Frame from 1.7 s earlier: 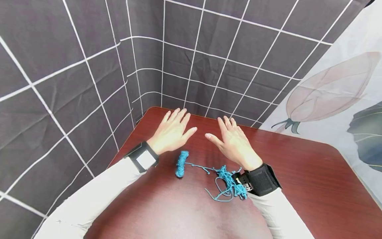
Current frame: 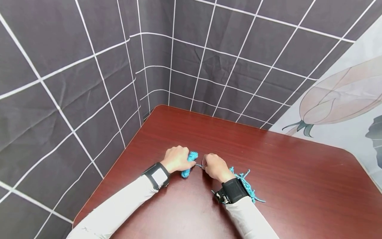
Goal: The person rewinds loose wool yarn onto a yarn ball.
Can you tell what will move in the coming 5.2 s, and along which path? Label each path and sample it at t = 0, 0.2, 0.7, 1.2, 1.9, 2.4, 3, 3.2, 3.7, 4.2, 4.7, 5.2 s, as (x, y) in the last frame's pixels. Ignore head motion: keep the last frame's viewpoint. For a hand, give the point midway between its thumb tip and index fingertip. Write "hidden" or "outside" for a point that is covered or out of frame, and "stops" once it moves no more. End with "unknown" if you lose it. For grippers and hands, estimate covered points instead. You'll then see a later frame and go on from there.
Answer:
blue yarn ball with loose tail: (189, 164) (189, 163) (198, 132) (210, 144) (212, 140) (201, 124) (207, 146) (208, 153) (209, 147) (197, 123) (206, 147) (208, 150)
left hand: (192, 162) (191, 161) (200, 133) (214, 144) (214, 141) (203, 125) (212, 147) (213, 156) (211, 150) (201, 125) (210, 150) (210, 151)
right hand: (207, 168) (209, 167) (209, 153) (221, 141) (221, 138) (206, 143) (221, 140) (223, 139) (215, 140) (203, 146) (222, 139) (215, 142)

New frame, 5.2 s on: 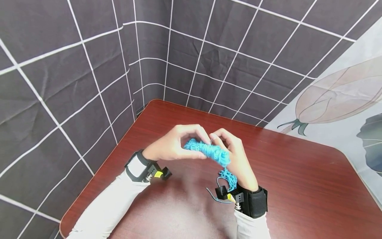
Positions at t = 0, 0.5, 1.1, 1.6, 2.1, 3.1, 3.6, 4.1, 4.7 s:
blue yarn ball with loose tail: (207, 150) (196, 121) (206, 153) (203, 128) (201, 130) (202, 124) (203, 136) (208, 147) (199, 127)
left hand: (208, 151) (200, 123) (209, 155) (203, 131) (205, 132) (204, 126) (208, 138) (208, 147) (203, 127)
right hand: (213, 141) (203, 145) (220, 139) (205, 144) (214, 142) (205, 144) (222, 139) (219, 139) (209, 143)

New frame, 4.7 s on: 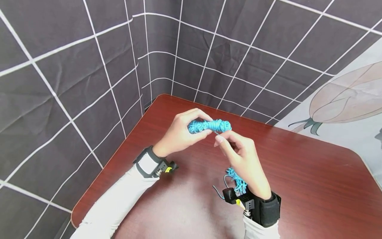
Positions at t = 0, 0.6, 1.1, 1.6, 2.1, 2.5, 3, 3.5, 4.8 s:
blue yarn ball with loose tail: (209, 126) (219, 154) (215, 133) (211, 129) (217, 151) (217, 140) (212, 124) (214, 141) (210, 129)
left hand: (213, 126) (220, 155) (216, 135) (215, 131) (221, 152) (218, 142) (213, 126) (217, 142) (216, 131)
right hand: (219, 143) (232, 138) (221, 141) (221, 143) (235, 139) (225, 139) (216, 142) (232, 138) (225, 140)

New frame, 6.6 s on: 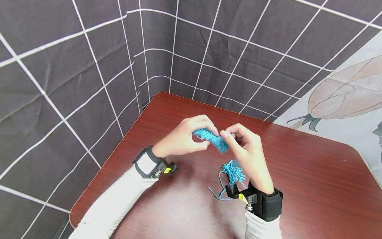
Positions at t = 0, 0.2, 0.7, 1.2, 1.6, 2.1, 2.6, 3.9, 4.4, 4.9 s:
blue yarn ball with loose tail: (211, 139) (215, 146) (210, 124) (209, 128) (213, 144) (213, 138) (208, 123) (211, 128) (207, 121) (212, 146)
left hand: (216, 139) (217, 146) (210, 125) (213, 128) (217, 145) (215, 138) (211, 122) (211, 128) (210, 122) (214, 145)
right hand: (225, 137) (228, 137) (219, 139) (216, 141) (227, 138) (224, 136) (214, 141) (221, 138) (217, 141) (226, 136)

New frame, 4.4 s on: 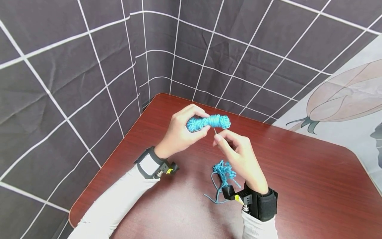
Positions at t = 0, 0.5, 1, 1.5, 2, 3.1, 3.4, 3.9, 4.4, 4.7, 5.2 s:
blue yarn ball with loose tail: (208, 122) (213, 147) (213, 133) (209, 127) (214, 154) (207, 123) (209, 141) (212, 134) (207, 125) (207, 135) (212, 142)
left hand: (211, 123) (215, 146) (212, 133) (213, 128) (216, 154) (212, 124) (213, 142) (211, 135) (211, 126) (212, 136) (213, 140)
right hand: (218, 142) (227, 137) (222, 140) (221, 142) (222, 143) (219, 141) (220, 140) (221, 139) (219, 142) (223, 139) (223, 139)

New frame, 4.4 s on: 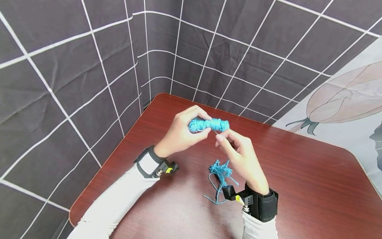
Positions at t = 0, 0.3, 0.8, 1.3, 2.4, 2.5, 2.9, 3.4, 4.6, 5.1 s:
blue yarn ball with loose tail: (208, 125) (208, 135) (213, 142) (210, 122) (214, 141) (214, 136) (210, 122) (210, 137) (210, 124) (211, 145)
left hand: (212, 126) (213, 136) (215, 140) (211, 123) (213, 140) (213, 135) (212, 123) (215, 138) (214, 124) (214, 143)
right hand: (220, 142) (224, 140) (224, 139) (223, 140) (225, 140) (226, 140) (222, 141) (227, 139) (221, 142) (223, 141)

